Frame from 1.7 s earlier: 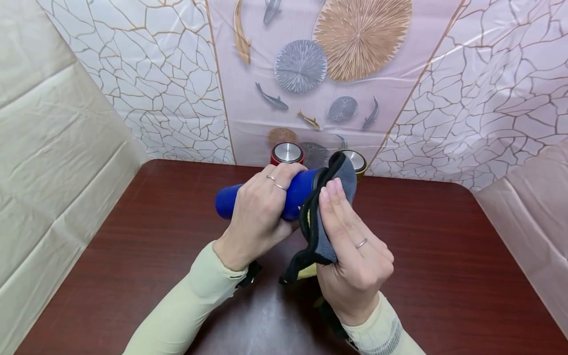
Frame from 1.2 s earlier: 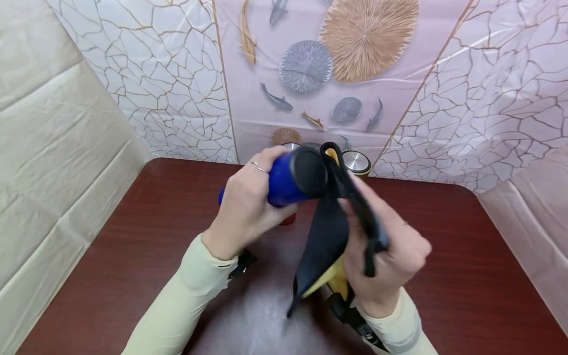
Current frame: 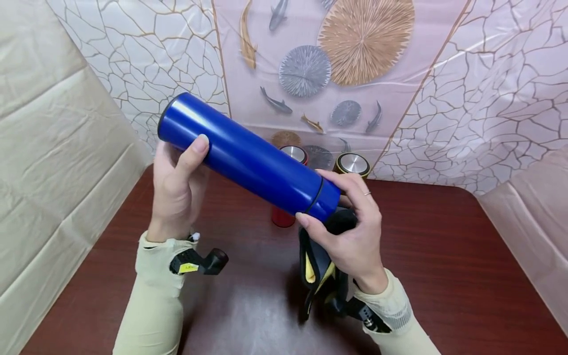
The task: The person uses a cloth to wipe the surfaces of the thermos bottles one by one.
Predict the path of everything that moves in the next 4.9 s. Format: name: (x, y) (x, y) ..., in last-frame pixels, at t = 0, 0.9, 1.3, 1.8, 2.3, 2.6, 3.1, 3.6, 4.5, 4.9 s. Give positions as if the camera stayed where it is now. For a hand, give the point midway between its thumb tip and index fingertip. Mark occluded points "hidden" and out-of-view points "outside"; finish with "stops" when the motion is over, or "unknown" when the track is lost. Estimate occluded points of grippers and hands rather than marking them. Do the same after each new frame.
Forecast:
blue thermos bottle: (248, 158) (255, 176) (254, 168) (227, 170) (230, 181) stops
red thermos bottle: (284, 212) (284, 212) (284, 212) (284, 212) (284, 212) (284, 212) (284, 212) (284, 212) (285, 185) (270, 174)
grey and yellow cloth: (321, 253) (328, 258) (336, 250) (360, 237) (361, 235) (361, 233) (362, 232) (363, 226) (356, 223) (347, 188)
left hand: (206, 122) (283, 177) (266, 165) (240, 162) (244, 172) (245, 174) (232, 152) (284, 154) (297, 178) (275, 159)
right hand: (312, 193) (313, 198) (343, 181) (369, 177) (369, 174) (368, 173) (380, 177) (379, 173) (373, 176) (368, 164)

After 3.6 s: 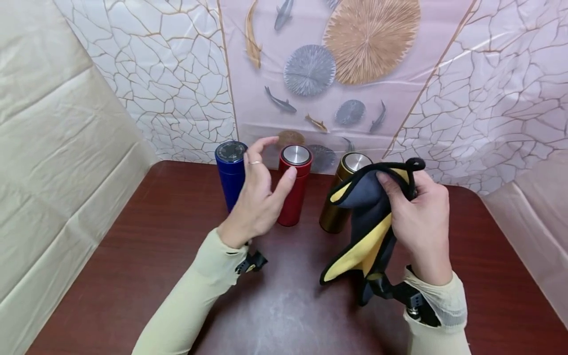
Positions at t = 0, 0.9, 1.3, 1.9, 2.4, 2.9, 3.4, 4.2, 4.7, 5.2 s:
red thermos bottle: (294, 187) (291, 184) (279, 173) (195, 150) (234, 158) (314, 209) (229, 156) (316, 216) (282, 184) (211, 137)
grey and yellow cloth: (368, 225) (361, 223) (353, 187) (282, 233) (284, 223) (348, 182) (275, 216) (334, 181) (308, 194) (261, 219)
left hand: (290, 153) (301, 177) (280, 158) (195, 130) (231, 143) (318, 182) (230, 138) (322, 181) (278, 158) (213, 123)
right hand: (384, 172) (378, 175) (374, 164) (292, 228) (302, 217) (342, 185) (282, 223) (331, 190) (306, 202) (275, 231)

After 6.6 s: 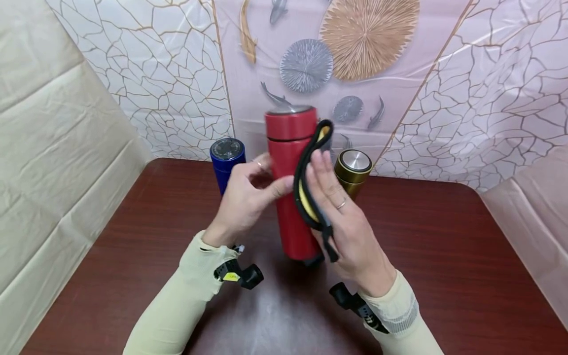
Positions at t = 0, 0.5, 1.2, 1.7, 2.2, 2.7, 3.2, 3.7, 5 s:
red thermos bottle: (295, 185) (298, 190) (218, 134) (220, 143) (216, 136) (217, 132) (293, 178) (307, 192) (311, 208)
grey and yellow cloth: (311, 192) (320, 193) (269, 213) (276, 218) (285, 218) (281, 216) (314, 203) (329, 191) (338, 187)
left hand: (304, 171) (302, 176) (225, 134) (221, 125) (215, 121) (220, 130) (298, 164) (315, 183) (319, 201)
right hand: (314, 189) (319, 190) (281, 219) (280, 216) (289, 207) (291, 208) (315, 191) (325, 185) (334, 182)

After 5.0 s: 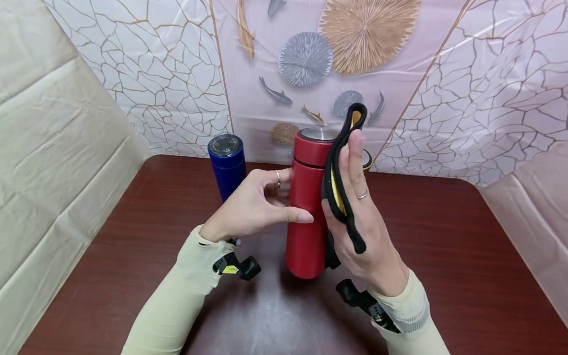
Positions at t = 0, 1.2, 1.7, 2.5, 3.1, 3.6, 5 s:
red thermos bottle: (310, 204) (281, 178) (301, 190) (223, 130) (217, 130) (196, 133) (215, 125)
grey and yellow cloth: (337, 182) (298, 201) (321, 188) (275, 207) (279, 210) (272, 213) (278, 212)
left hand: (318, 197) (288, 175) (308, 182) (228, 129) (223, 130) (216, 123) (225, 135)
right hand: (334, 177) (299, 197) (318, 184) (290, 209) (285, 205) (286, 213) (292, 212)

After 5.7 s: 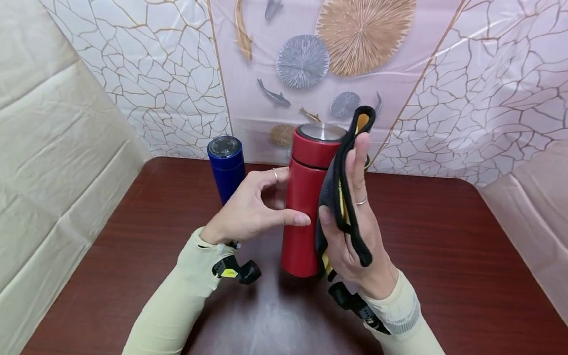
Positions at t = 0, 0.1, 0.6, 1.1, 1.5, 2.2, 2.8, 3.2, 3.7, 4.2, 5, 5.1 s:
red thermos bottle: (307, 201) (297, 187) (197, 120) (277, 171) (310, 200) (206, 121) (309, 203) (290, 179) (206, 120) (205, 128) (208, 127) (207, 124)
grey and yellow cloth: (340, 192) (320, 195) (268, 216) (295, 202) (340, 190) (264, 215) (340, 189) (308, 196) (264, 215) (271, 218) (275, 214) (275, 216)
left hand: (316, 196) (305, 181) (207, 132) (285, 172) (318, 194) (214, 133) (319, 197) (297, 172) (210, 127) (208, 124) (221, 133) (221, 138)
right hand: (332, 183) (316, 188) (281, 215) (301, 197) (332, 181) (271, 217) (336, 175) (309, 190) (274, 219) (282, 216) stops

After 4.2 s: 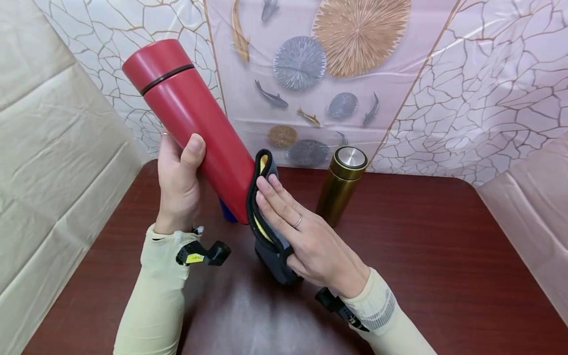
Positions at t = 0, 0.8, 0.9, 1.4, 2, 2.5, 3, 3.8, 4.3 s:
red thermos bottle: (202, 130) (205, 129) (204, 126) (237, 141) (305, 199) (213, 131) (246, 155) (274, 170) (214, 128)
grey and yellow cloth: (269, 219) (273, 215) (273, 217) (274, 217) (331, 193) (273, 216) (278, 215) (291, 203) (268, 216)
left hand: (205, 126) (218, 135) (219, 140) (245, 152) (314, 193) (223, 140) (254, 156) (282, 172) (226, 138)
right hand: (280, 217) (284, 214) (282, 214) (288, 212) (325, 183) (281, 211) (287, 206) (294, 197) (282, 217)

